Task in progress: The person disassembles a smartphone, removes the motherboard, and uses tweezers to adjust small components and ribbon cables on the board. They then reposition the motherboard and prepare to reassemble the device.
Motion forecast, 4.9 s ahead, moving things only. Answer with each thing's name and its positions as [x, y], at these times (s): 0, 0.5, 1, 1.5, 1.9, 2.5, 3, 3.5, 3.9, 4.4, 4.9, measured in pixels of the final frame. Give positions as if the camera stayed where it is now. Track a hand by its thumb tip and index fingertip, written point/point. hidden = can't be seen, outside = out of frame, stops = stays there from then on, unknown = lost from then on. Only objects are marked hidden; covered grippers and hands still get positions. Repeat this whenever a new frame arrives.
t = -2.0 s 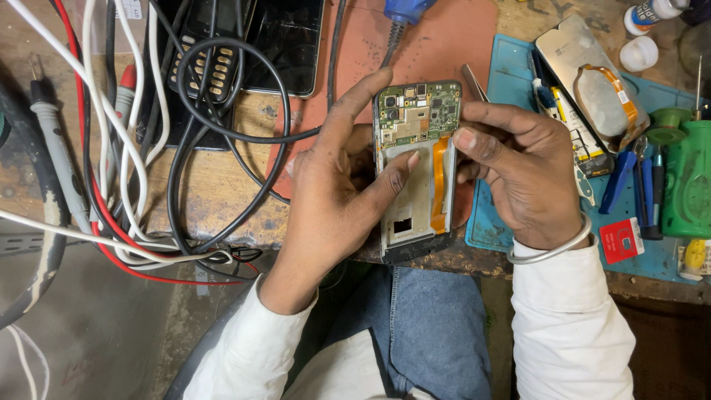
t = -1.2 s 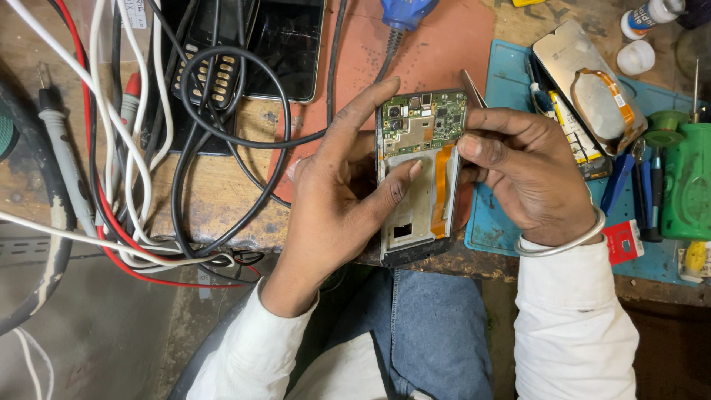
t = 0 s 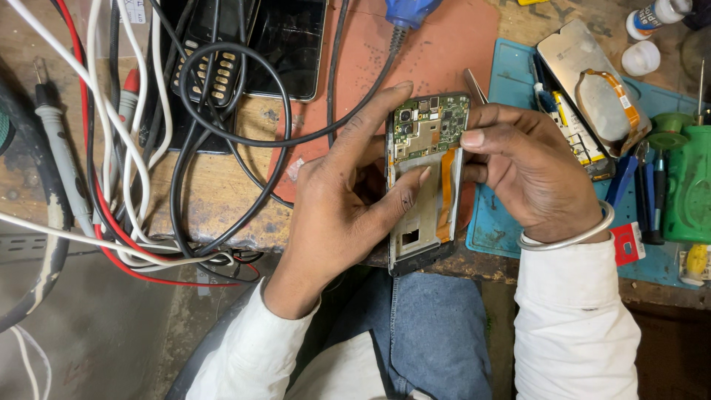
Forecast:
smartphone chassis with orange ribbon cable: [427, 183] [426, 184] [424, 185] [412, 191] [397, 185] [394, 182] [396, 181] [398, 184] [403, 196] [407, 208] [413, 213]
green phone motherboard: [430, 127] [429, 127] [430, 129] [410, 128] [390, 120] [387, 116] [390, 115] [393, 119] [408, 135] [421, 149] [428, 153]
left hand: [419, 181]/[396, 80] [417, 181]/[394, 83] [412, 187]/[393, 83] [399, 159]/[376, 95] [381, 144]/[357, 90] [377, 140]/[352, 85] [381, 141]/[355, 83] [388, 144]/[362, 82] [398, 158]/[382, 95] [409, 172]/[400, 111] [414, 176]/[404, 112]
right hand: [477, 134]/[459, 127] [478, 135]/[461, 130] [478, 135]/[463, 133] [470, 137]/[452, 128] [449, 184]/[441, 150] [451, 240]/[443, 201] [450, 238]/[444, 201] [447, 228]/[443, 200] [447, 203]/[447, 158] [459, 184]/[455, 157] [474, 169]/[465, 157]

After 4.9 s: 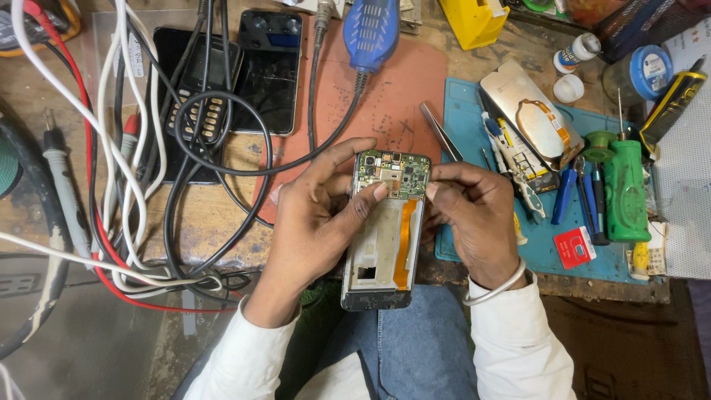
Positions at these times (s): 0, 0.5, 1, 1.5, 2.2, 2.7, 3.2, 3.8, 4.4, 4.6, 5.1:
smartphone chassis with orange ribbon cable: [384, 230] [385, 229] [387, 237] [391, 237] [393, 245] [392, 242] [388, 241] [392, 238] stops
green phone motherboard: [393, 176] [396, 177] [402, 189] [408, 192] [407, 200] [399, 189] [402, 190] [399, 186] [400, 184] stops
left hand: [380, 196]/[369, 142] [381, 198]/[371, 145] [386, 209]/[383, 154] [390, 211]/[392, 172] [374, 199]/[381, 195] [369, 180]/[382, 182] [370, 180]/[386, 179] [367, 177]/[381, 174] [365, 176]/[379, 174] [365, 175]/[381, 168] [361, 172]/[376, 169]
right hand: [436, 188]/[428, 178] [430, 191]/[429, 180] [446, 175]/[432, 169] [431, 187]/[425, 173] [407, 206]/[410, 185] [390, 229]/[415, 160] [394, 217]/[414, 167] [391, 211]/[410, 162] [401, 212]/[444, 138] [402, 206]/[456, 143] [403, 205]/[471, 149]

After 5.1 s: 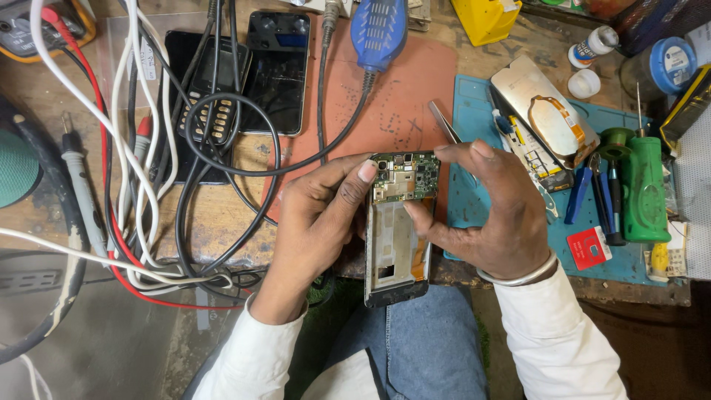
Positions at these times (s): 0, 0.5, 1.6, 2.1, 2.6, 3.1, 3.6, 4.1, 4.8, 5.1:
smartphone chassis with orange ribbon cable: [400, 231] [400, 232] [404, 231] [401, 232] [405, 232] [406, 234] [402, 240] [399, 247] [393, 242] [391, 244]
green phone motherboard: [405, 178] [408, 178] [414, 179] [414, 181] [413, 183] [413, 184] [407, 190] [401, 198] stops
left hand: [368, 170]/[384, 168] [372, 173]/[385, 168] [379, 191]/[390, 165] [379, 195]/[390, 170] [378, 195]/[391, 170] [378, 198]/[391, 177] [373, 198]/[386, 178] [364, 192]/[375, 188] [356, 192]/[366, 188] [355, 192]/[369, 189]
right hand: [410, 204]/[478, 147] [412, 211]/[486, 134] [424, 210]/[490, 126] [425, 207]/[485, 130] [426, 216]/[438, 172] [424, 216]/[435, 174] [419, 220]/[425, 174] [413, 228]/[418, 184] [411, 208]/[413, 175] [415, 206]/[405, 194]

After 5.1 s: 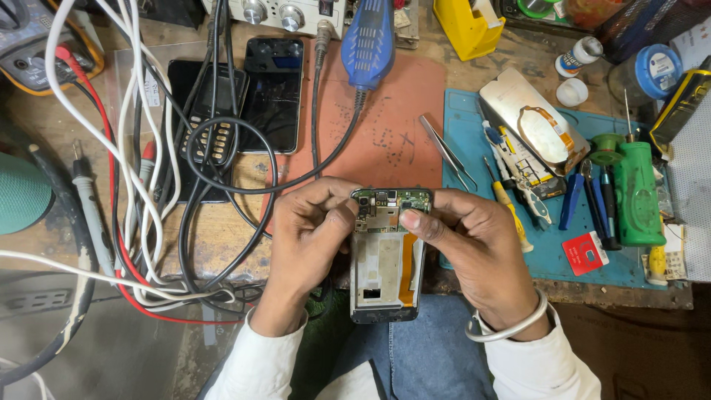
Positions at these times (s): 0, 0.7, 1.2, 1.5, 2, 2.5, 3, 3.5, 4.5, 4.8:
smartphone chassis with orange ribbon cable: [388, 256] [395, 251] [390, 241] [389, 233] [396, 211] [400, 215] [405, 217] [409, 245] [394, 212] [326, 202]
green phone motherboard: [391, 211] [399, 204] [385, 191] [376, 184] [367, 178] [371, 183] [383, 184] [401, 197] [402, 168] hidden
left hand: [351, 206]/[365, 203] [383, 232]/[378, 196] [374, 215]/[367, 180] [370, 207]/[355, 182] [372, 202]/[342, 190] [380, 200]/[332, 180] [388, 211]/[356, 185] [395, 216]/[381, 180] [412, 253]/[380, 177] [306, 216]/[329, 164]
right hand: [409, 218]/[399, 206] [418, 214]/[411, 204] [411, 258]/[407, 200] [405, 244]/[420, 184] [402, 264]/[419, 208] [407, 259]/[420, 209] [399, 280]/[430, 221] [436, 218]/[430, 193] [455, 217]/[453, 189] [584, 232]/[568, 215]

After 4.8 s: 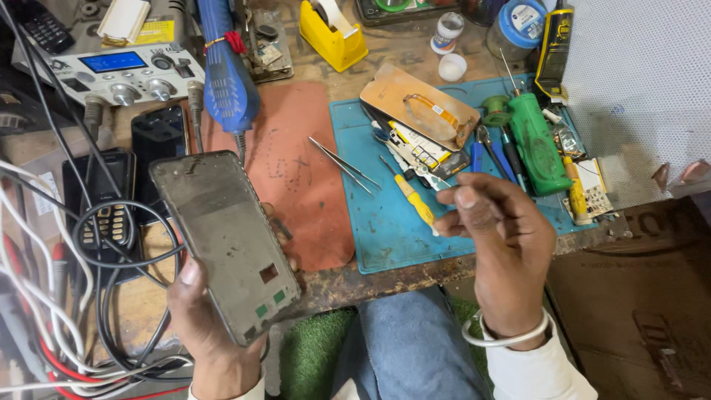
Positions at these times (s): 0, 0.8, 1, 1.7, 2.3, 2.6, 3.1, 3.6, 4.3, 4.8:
smartphone chassis with orange ribbon cable: [227, 244] [210, 249] [205, 255] [221, 247] [214, 242] [218, 241] [222, 240] [226, 238] [240, 233] [264, 226]
phone display panel with silver back and orange flex cable: [420, 108] [420, 108] [420, 108] [428, 91] [504, 81] [459, 97] [427, 123] [399, 163] [337, 192] [307, 185]
left hand: [193, 268]/[229, 206] [164, 285]/[213, 216] [164, 295]/[212, 221] [180, 283]/[227, 206] [170, 279]/[223, 209] [174, 277]/[224, 205] [179, 271]/[223, 202] [185, 267]/[214, 200] [222, 275]/[252, 199] [264, 269]/[243, 189]
right hand: [470, 197]/[463, 183] [460, 205]/[467, 207] [482, 174]/[489, 163] [452, 102]/[460, 89] [488, 129]/[519, 55] [383, 212]/[460, 100] [414, 218]/[426, 133] [443, 204]/[373, 169] [359, 274]/[364, 194] [311, 272]/[325, 195]

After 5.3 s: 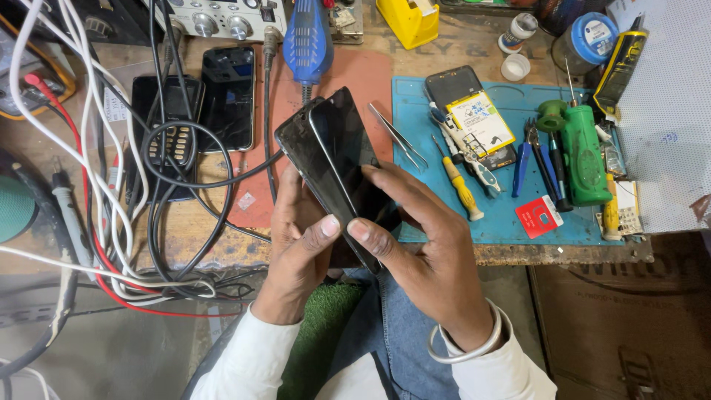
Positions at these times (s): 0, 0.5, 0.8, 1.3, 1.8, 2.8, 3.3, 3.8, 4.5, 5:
smartphone chassis with orange ribbon cable: [328, 183] [335, 184] [337, 179] [334, 182] [376, 176] [382, 201] [383, 217] [387, 222] [386, 220] [379, 211]
green phone motherboard: hidden hidden hidden hidden [361, 126] [372, 147] [371, 159] [367, 165] [370, 168] [365, 161]
phone display panel with silver back and orange flex cable: [353, 167] [342, 181] [337, 174] [334, 177] hidden hidden hidden hidden hidden hidden
left hand: [335, 222]/[318, 145] [332, 224]/[316, 144] [336, 227]/[321, 144] [335, 226]/[323, 148] [341, 205]/[343, 156] [366, 206]/[335, 141] [329, 190]/[344, 161] [337, 179]/[360, 165] [341, 185]/[360, 165] [339, 184]/[355, 162]
right hand: [355, 228]/[373, 171] [348, 247]/[363, 186] [344, 242]/[357, 180] [330, 262]/[349, 181] [397, 235]/[396, 189] [384, 172]/[379, 107] [384, 187]/[381, 130] [385, 189]/[386, 124] [398, 187]/[383, 129] [365, 233]/[381, 213]

